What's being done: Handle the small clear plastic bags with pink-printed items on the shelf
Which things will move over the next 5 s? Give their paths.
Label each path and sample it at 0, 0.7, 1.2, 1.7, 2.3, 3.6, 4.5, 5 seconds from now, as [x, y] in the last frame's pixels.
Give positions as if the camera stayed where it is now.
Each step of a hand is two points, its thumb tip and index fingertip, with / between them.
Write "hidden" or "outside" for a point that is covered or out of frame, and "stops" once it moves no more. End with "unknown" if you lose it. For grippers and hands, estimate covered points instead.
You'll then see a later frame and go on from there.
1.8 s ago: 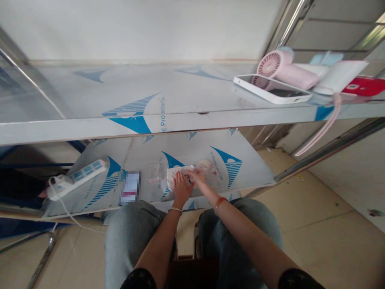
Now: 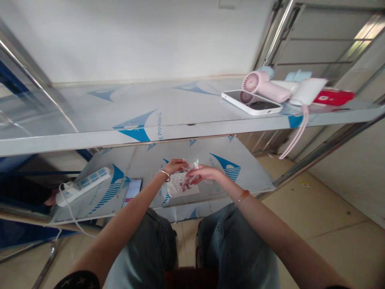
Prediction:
left hand: [189, 164]/[188, 165] [185, 162]/[182, 162] [187, 172]/[185, 173] [185, 166]/[183, 167] [185, 165]/[184, 166] [188, 165]/[186, 166] [186, 168]/[187, 169] [188, 167]/[188, 171]
right hand: [188, 176]/[186, 176] [193, 177]/[192, 179] [194, 171]/[192, 172] [194, 170]/[193, 171] [195, 166]/[194, 167] [191, 165]/[190, 166] [189, 168]/[188, 170] [189, 170]/[188, 171]

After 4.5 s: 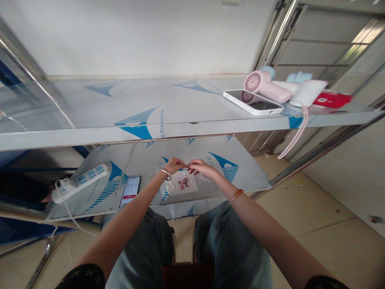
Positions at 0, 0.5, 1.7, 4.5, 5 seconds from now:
small clear plastic bag: [187, 163] [190, 158] [179, 159] hidden hidden
left hand: [186, 166]/[186, 167] [187, 165]/[187, 169] [176, 163]/[174, 167] [193, 177]/[191, 178] [193, 174]/[191, 176]

